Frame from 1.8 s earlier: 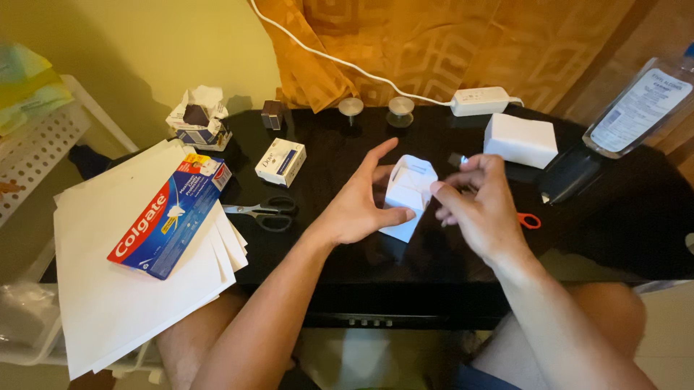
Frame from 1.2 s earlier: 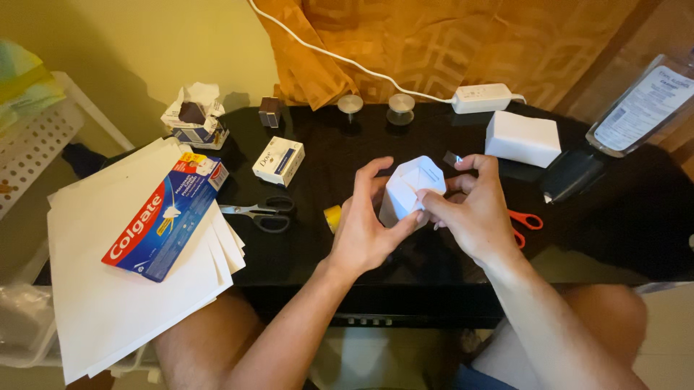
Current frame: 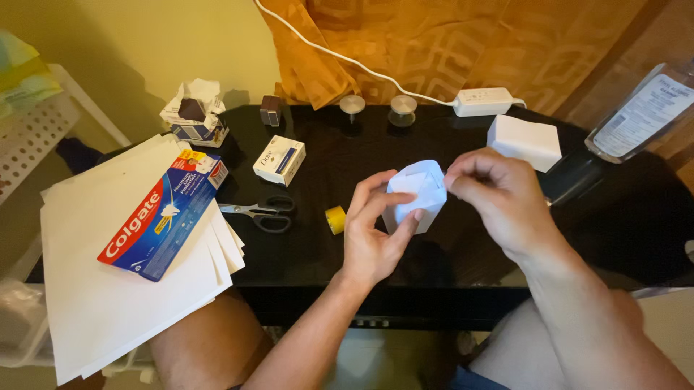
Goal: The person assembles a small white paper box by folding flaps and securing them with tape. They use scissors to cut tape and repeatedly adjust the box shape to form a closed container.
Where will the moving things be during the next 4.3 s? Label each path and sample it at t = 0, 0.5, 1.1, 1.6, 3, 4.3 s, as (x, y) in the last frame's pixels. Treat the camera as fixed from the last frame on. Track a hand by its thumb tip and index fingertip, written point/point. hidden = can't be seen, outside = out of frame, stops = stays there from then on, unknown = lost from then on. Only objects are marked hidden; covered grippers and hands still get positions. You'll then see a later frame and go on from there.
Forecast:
small piece of clear tape: (439, 182) (423, 196) (412, 201) hidden hidden hidden
left hand: (418, 214)/(412, 198) (418, 213)/(410, 193) (419, 215)/(411, 192) (418, 213)/(405, 188) (427, 210)/(410, 197) (425, 210)/(405, 173)
right hand: (451, 182)/(448, 182) (431, 195)/(429, 195) (420, 200)/(427, 195) (423, 201)/(437, 143) (441, 185)/(449, 187) (442, 194)/(444, 181)

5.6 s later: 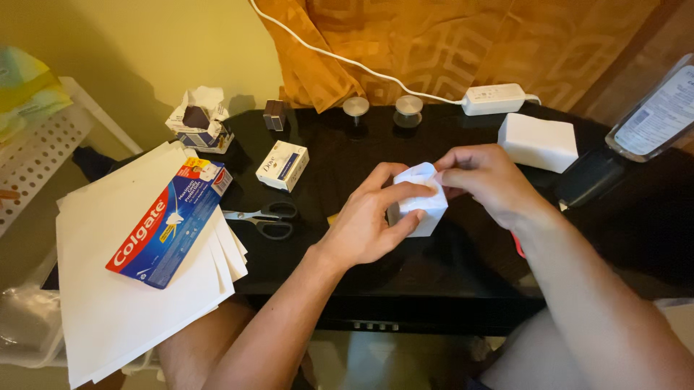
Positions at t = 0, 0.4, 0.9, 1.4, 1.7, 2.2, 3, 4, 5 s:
left hand: (418, 219)/(430, 194) (418, 219)/(431, 191) (417, 219)/(431, 192) (417, 220)/(432, 193) (416, 220)/(431, 192) (418, 220)/(433, 193) (416, 219)/(431, 192) (429, 172)/(430, 170) (404, 178)/(411, 173)
right hand: (440, 174)/(434, 173) (437, 177)/(433, 176) (436, 178)/(435, 177) (434, 176)/(439, 174) (436, 177)/(436, 176) (433, 176)/(435, 175) (451, 195)/(434, 181) (433, 187)/(439, 181) (435, 183)/(432, 180)

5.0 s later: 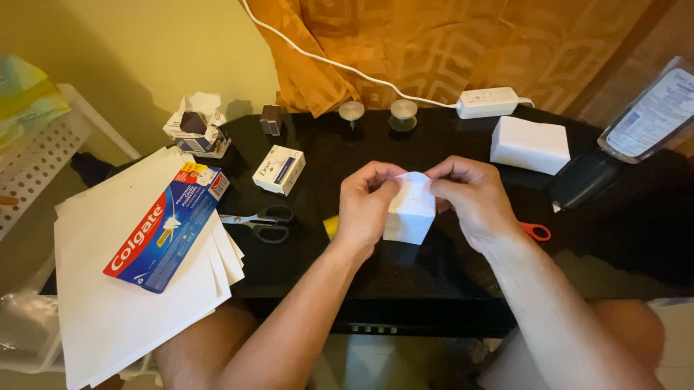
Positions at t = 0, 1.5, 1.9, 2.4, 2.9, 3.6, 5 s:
left hand: (398, 182)/(405, 176) (401, 230)/(403, 193) (398, 180)/(396, 181) (368, 237)/(357, 208) (346, 212)/(343, 200) (397, 228)/(395, 181) (413, 228)/(410, 206)
right hand: (429, 186)/(426, 182) (424, 228)/(417, 192) (426, 226)/(419, 196) (428, 222)/(426, 192) (425, 226)/(421, 191) (429, 222)/(422, 186) (444, 206)/(429, 193)

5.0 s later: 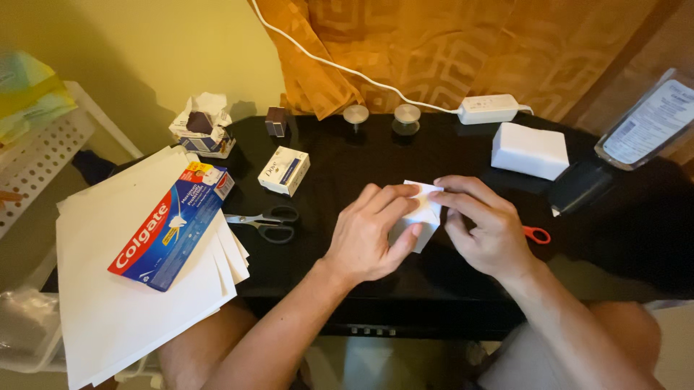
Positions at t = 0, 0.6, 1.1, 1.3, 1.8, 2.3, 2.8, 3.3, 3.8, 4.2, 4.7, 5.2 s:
white paper-wrapped box: (420, 213) (403, 185) stops
yellow tape roll: hidden (405, 274) (396, 253) (392, 251) (388, 247) (375, 236) (379, 239) (390, 244) (397, 237) (395, 228) (399, 229) (403, 224)
left hand: (418, 230)/(416, 207) (389, 236)/(378, 212) (397, 259)/(397, 235) (375, 244)/(387, 236) (370, 240)/(386, 229) (375, 238)/(378, 217) (361, 227)/(380, 222) (374, 248)/(387, 222) (372, 238)/(388, 214) (384, 242)/(389, 199) (383, 249)/(388, 205) (397, 254)/(387, 200)
right hand: (449, 208)/(434, 195) (412, 302)/(421, 266) (406, 273)/(405, 243) (400, 274)/(395, 235) (398, 264)/(398, 240) (384, 257)/(388, 232) (387, 255)/(386, 237) (392, 262)/(398, 228) (388, 267)/(392, 214) (389, 259)/(394, 201) (397, 255)/(402, 199) (422, 235)/(413, 199)

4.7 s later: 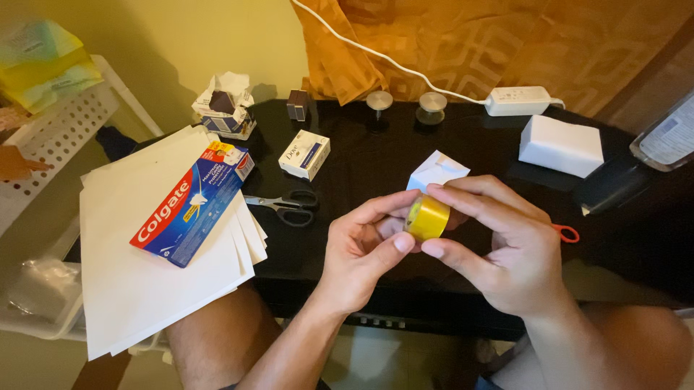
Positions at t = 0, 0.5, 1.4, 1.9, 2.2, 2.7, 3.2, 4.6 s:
yellow tape roll: (427, 218) (431, 213) (429, 222) (427, 218) (425, 221) (438, 227) (426, 219) (432, 217)
left hand: (409, 238)/(415, 194) (423, 244)/(415, 188) (436, 246)/(419, 204) (427, 245)/(419, 192) (423, 238)/(425, 195) (427, 250)/(439, 207) (429, 244)/(425, 190) (420, 229)/(433, 219)
right hand: (425, 244)/(434, 187) (452, 225)/(442, 188) (445, 236)/(427, 196) (450, 217)/(432, 195) (442, 240)/(438, 201) (459, 231)/(470, 222) (443, 240)/(442, 201) (451, 238)/(444, 217)

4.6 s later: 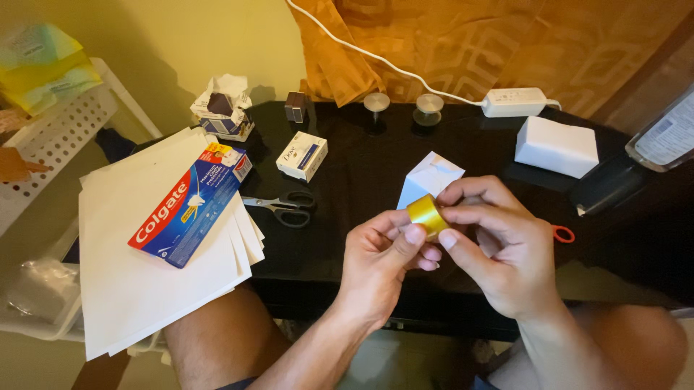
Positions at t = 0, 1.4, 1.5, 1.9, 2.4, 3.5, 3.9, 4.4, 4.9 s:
left hand: (416, 228)/(429, 218) (414, 220)/(427, 200) (408, 217)/(428, 204) (402, 211)/(433, 210) (398, 209)/(432, 228) (423, 220)/(434, 192) (401, 215)/(425, 196) (409, 223)/(417, 199) (431, 245)/(412, 198)
right hand: (445, 237)/(439, 216) (447, 242)/(435, 229) (447, 242)/(435, 227) (444, 244)/(434, 230) (447, 245)/(434, 231) (443, 246)/(433, 238) (452, 228)/(439, 201) (425, 233)/(435, 202) (450, 224)/(439, 210)

